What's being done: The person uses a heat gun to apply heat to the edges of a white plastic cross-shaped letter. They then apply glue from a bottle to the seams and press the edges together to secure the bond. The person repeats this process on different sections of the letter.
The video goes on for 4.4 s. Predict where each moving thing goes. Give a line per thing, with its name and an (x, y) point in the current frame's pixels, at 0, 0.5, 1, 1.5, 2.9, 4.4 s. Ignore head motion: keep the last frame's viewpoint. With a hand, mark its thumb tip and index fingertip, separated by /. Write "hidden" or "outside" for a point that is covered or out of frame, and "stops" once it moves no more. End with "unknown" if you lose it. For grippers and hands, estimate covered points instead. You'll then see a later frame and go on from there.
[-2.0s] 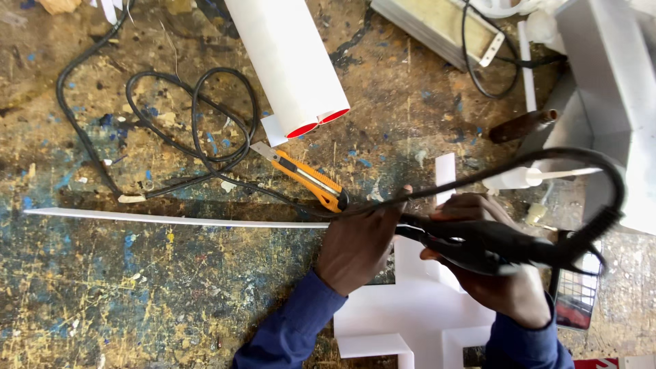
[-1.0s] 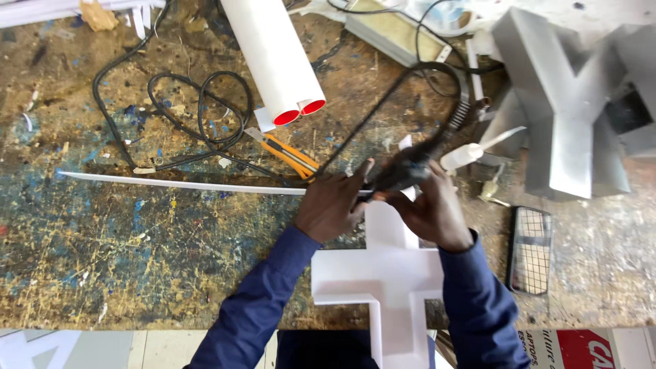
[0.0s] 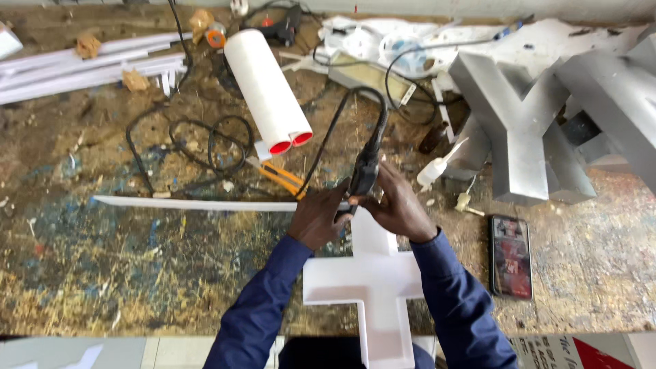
left hand: (351, 214)/(348, 178) (344, 216)/(338, 190) (342, 209)/(339, 199) (346, 217)/(350, 189) (353, 211)/(351, 195) (348, 208)/(349, 197)

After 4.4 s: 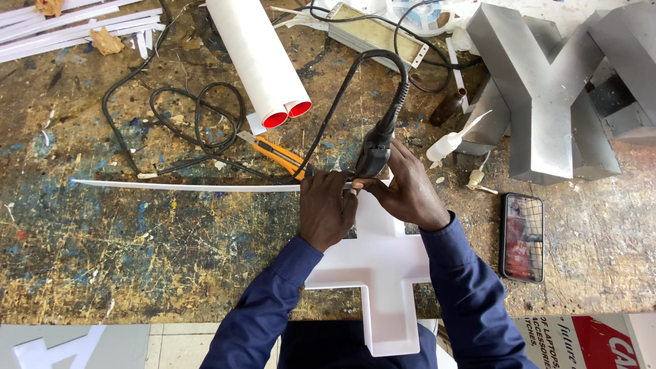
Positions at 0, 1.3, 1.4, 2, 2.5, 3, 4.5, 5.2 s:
left hand: (352, 190)/(353, 177) (333, 181)/(345, 177) (331, 178)/(343, 176) (331, 184)/(342, 168) (371, 223)/(370, 196) (371, 227)/(370, 211) (331, 184)/(322, 175) (325, 186)/(321, 180)
right hand: (355, 180)/(364, 160) (355, 178)/(363, 158) (355, 179)/(363, 159) (355, 180)/(363, 159) (357, 179)/(364, 155) (359, 179)/(364, 145) (356, 176)/(360, 153) (358, 176)/(363, 153)

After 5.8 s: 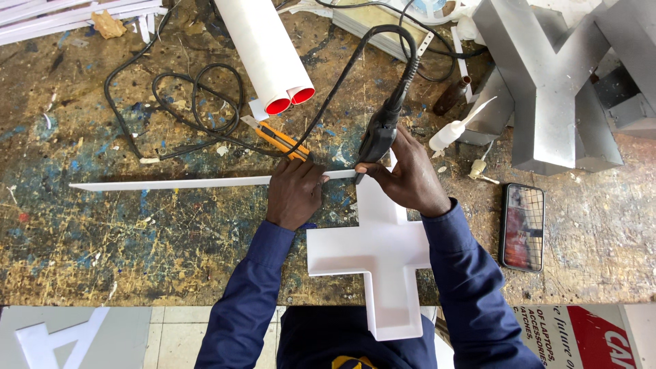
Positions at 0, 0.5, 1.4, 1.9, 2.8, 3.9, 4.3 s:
long white plastic strip: (213, 182) (212, 194) (213, 213) (213, 213) (212, 225) (266, 284) (233, 274)
left hand: (325, 175)/(323, 171) (327, 176)/(324, 172) (338, 176)/(328, 173) (334, 172)/(328, 178) (326, 187)/(333, 183) (331, 281)/(336, 222) (303, 263)/(311, 200)
right hand: (362, 162)/(367, 139) (361, 163)/(370, 138) (362, 162)/(371, 138) (363, 160)/(370, 134) (366, 164)/(372, 140) (362, 167)/(377, 152) (364, 167)/(377, 147)

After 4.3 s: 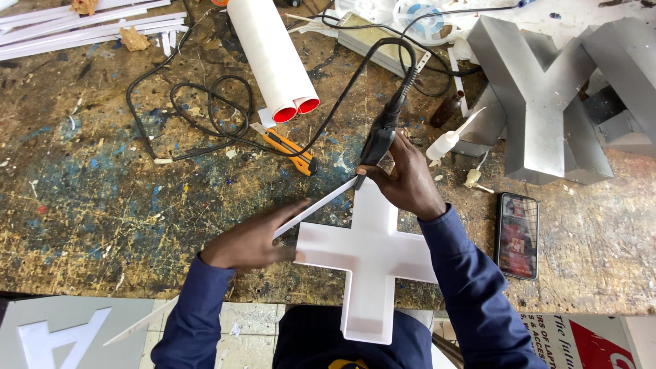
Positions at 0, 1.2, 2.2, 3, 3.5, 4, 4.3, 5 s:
black corded heating tool: (379, 138) (375, 142) (376, 143) (379, 142) (395, 144) (389, 141) (391, 141) (395, 138)
long white plastic strip: (234, 261) (261, 288) (331, 207) (349, 191) (353, 186) (350, 188) (333, 203) (287, 247)
left hand: (301, 257)/(310, 198) (295, 264)/(320, 213) (340, 228)/(331, 205) (351, 197)/(351, 187) (363, 211)/(356, 179) (353, 195)/(354, 183) stops
right hand: (361, 168)/(373, 150) (357, 170)/(371, 147) (356, 172)/(369, 148) (357, 169)/(366, 147) (367, 173)/(383, 138) (367, 168)/(387, 138) stops

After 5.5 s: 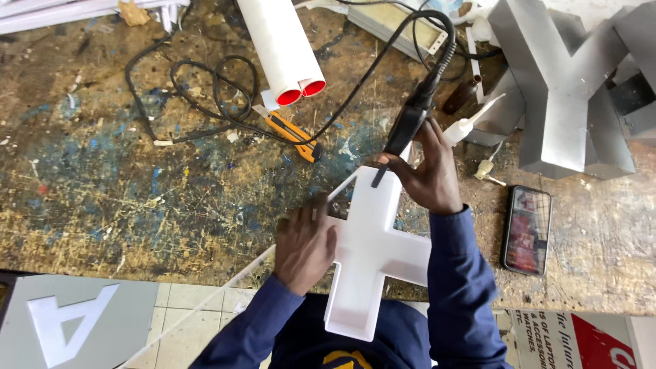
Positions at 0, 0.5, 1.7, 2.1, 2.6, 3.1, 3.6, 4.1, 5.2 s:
black corded heating tool: (407, 125) (415, 120) (340, 144) (339, 151) (340, 150) (331, 149) stops
white plastic cross-shaped letter: (365, 247) (357, 235) (336, 240) stops
long white plastic strip: (244, 273) (241, 225) (230, 201) stops
left hand: (332, 225)/(322, 196) (325, 193)/(322, 183) (319, 189)/(320, 175) (317, 192)/(322, 167) (332, 193)/(326, 172) (328, 193)/(322, 176) (330, 194)/(323, 170) (328, 193)/(324, 165) (312, 191)/(320, 166)
right hand: (375, 156)/(399, 129) (381, 145)/(418, 120) (329, 181)/(335, 146) (325, 183)/(331, 149) (326, 183)/(334, 152) (318, 184)/(335, 157) (323, 181)/(335, 155) stops

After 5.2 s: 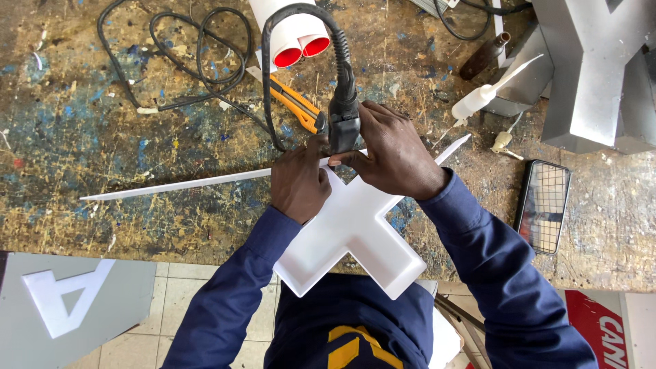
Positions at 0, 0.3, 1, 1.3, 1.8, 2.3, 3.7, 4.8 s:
long white plastic strip: (223, 179) (224, 179) (222, 179) (222, 179) (222, 179) (221, 178) (219, 166) (220, 177)
left hand: (316, 167)/(325, 140) (316, 168)/(325, 144) (333, 165)/(330, 147) (333, 168)/(330, 149) (326, 173)/(330, 143) (306, 169)/(324, 158) (294, 169)/(323, 158) (296, 170)/(326, 160)
right hand: (329, 160)/(342, 123) (329, 159)/(340, 122) (330, 159)/(339, 112) (322, 155)/(335, 99) (326, 155)/(336, 97) (326, 162)/(335, 103) (322, 159)/(337, 117) (319, 159)/(334, 115)

